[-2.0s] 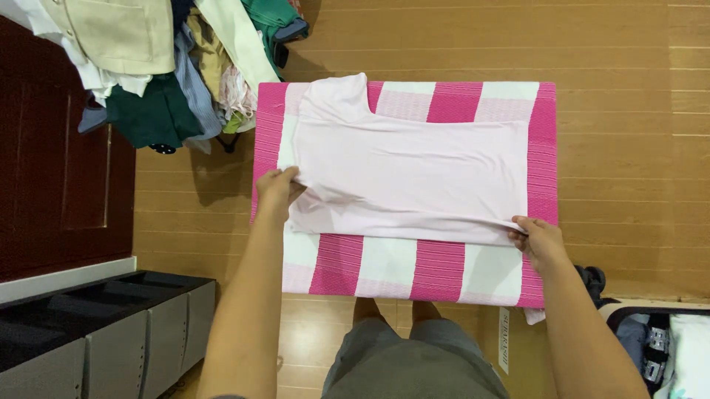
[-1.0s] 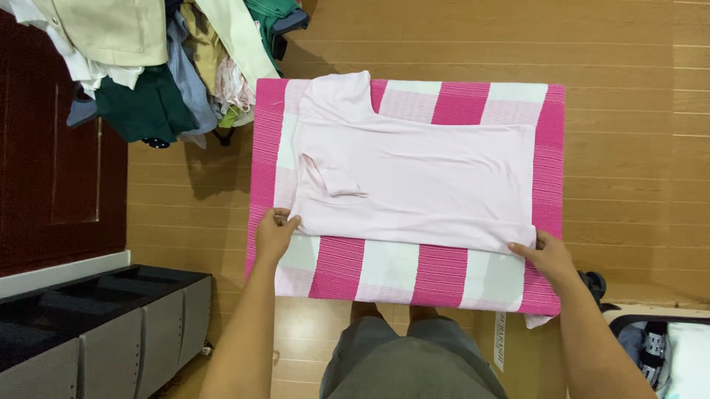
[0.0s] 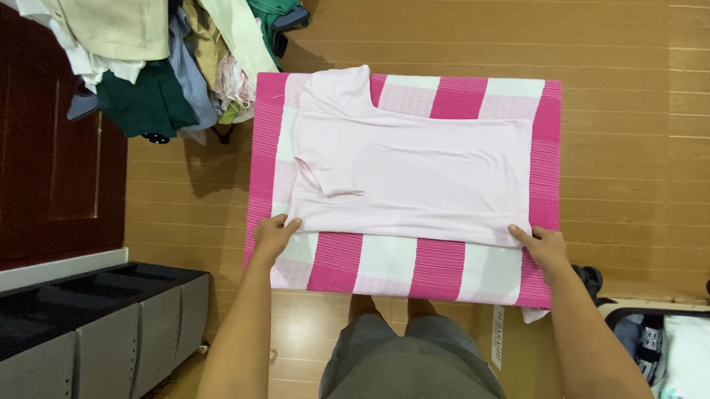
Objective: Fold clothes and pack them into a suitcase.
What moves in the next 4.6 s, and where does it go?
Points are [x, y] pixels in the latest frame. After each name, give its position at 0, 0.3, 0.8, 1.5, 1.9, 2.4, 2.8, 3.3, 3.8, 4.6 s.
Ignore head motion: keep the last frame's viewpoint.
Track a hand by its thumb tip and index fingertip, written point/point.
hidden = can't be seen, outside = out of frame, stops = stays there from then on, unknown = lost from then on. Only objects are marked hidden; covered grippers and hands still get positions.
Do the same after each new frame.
light pink T-shirt: [406, 175] [405, 178] [421, 180] [400, 178] [396, 171] [403, 177] [397, 174] [404, 176] [398, 177] [404, 187]
left hand: [301, 219]/[289, 222] [298, 222]/[288, 211] [388, 205]/[382, 202] [302, 232]/[266, 219] [333, 235]/[320, 206] [325, 240]/[321, 209] [319, 237]/[317, 216] [304, 210]/[300, 223] [341, 208]/[338, 203] [319, 93]/[302, 89]
right hand: [510, 231]/[518, 237] [510, 227]/[529, 221] [489, 221]/[498, 215] [473, 226]/[481, 223] [314, 199]/[321, 177] [353, 159]/[353, 155] [339, 214]/[331, 203] [354, 213]/[367, 223] [402, 216]/[411, 219] [481, 144]/[492, 134]

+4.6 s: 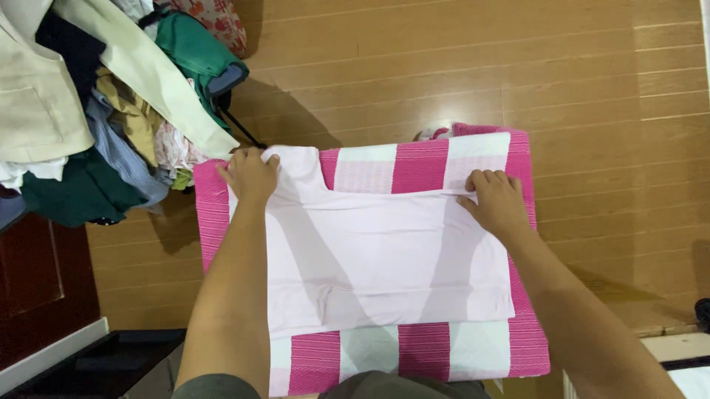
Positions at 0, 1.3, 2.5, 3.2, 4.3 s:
light pink T-shirt: [383, 255] [380, 278] [382, 279] [383, 282] [385, 276]
left hand: [277, 157]/[258, 153] [263, 298]/[264, 295] [334, 284]/[334, 277] [267, 246]/[256, 256] [271, 239]/[269, 231]
right hand: [460, 201]/[471, 188] [496, 271]/[490, 263] [484, 273]/[487, 265] [328, 263]/[327, 244] [465, 239]/[471, 230]

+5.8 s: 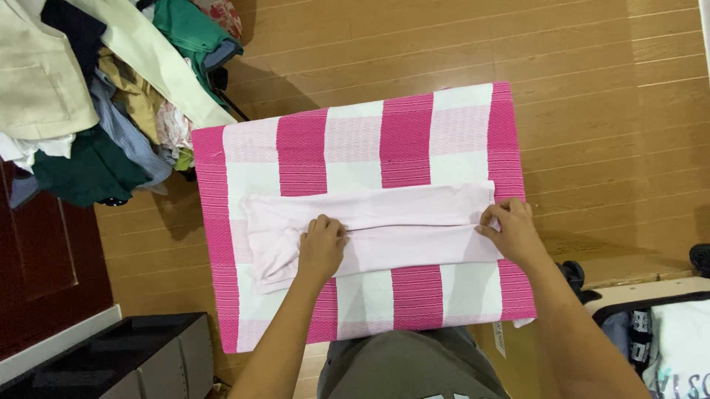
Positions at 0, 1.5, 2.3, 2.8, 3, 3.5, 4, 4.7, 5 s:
light pink T-shirt: [375, 231] [362, 231] [365, 234] [362, 237] [363, 237] [368, 234] [372, 231] [321, 237] [327, 236]
left hand: [346, 241]/[341, 235] [245, 229]/[238, 229] [255, 230]/[245, 225] [281, 231]/[254, 209] [274, 226]/[245, 207] [336, 236]/[322, 206] [354, 246]/[345, 212] [305, 255]/[290, 224] [320, 265]/[307, 232]
right hand: [478, 234]/[485, 229] [304, 222]/[319, 213] [306, 229]/[311, 215] [305, 261]/[298, 242] [311, 269]/[296, 247] [465, 223]/[496, 220] [459, 219]/[473, 214] [331, 234]/[344, 199] [370, 231]/[390, 205]

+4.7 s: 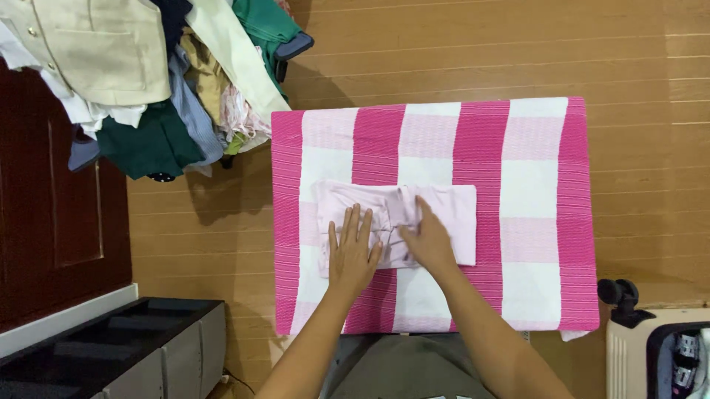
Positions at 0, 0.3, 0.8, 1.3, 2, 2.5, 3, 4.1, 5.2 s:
light pink T-shirt: [397, 226] [403, 225] [401, 229] [464, 228] [412, 229] [443, 230] [447, 263] [407, 249] outside
left hand: [379, 243]/[367, 210] [392, 254]/[383, 220] [411, 258]/[399, 223] [433, 240]/[424, 217] [387, 225]/[368, 211] [418, 217]/[423, 209] [389, 203]/[407, 201] [369, 245]/[356, 230] outside
right hand: [404, 224]/[421, 191] [443, 225]/[466, 202] [457, 231]/[463, 225] [514, 228]/[540, 210] [427, 239]/[448, 223] [466, 237]/[457, 208] [557, 242]/[500, 221] [447, 260]/[456, 253] outside

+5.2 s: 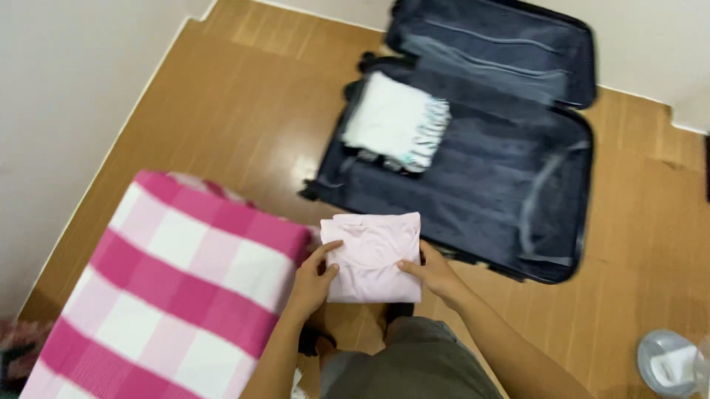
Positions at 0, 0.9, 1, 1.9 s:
light pink T-shirt: [373, 258] [369, 166] [365, 175] [359, 171]
left hand: [337, 267]/[339, 241] [339, 158]/[351, 144] [337, 170]/[347, 158] [332, 162]/[336, 145]
right hand: [398, 264]/[404, 243] [386, 180]/[393, 174] [384, 186]/[393, 180] [391, 188]/[391, 177]

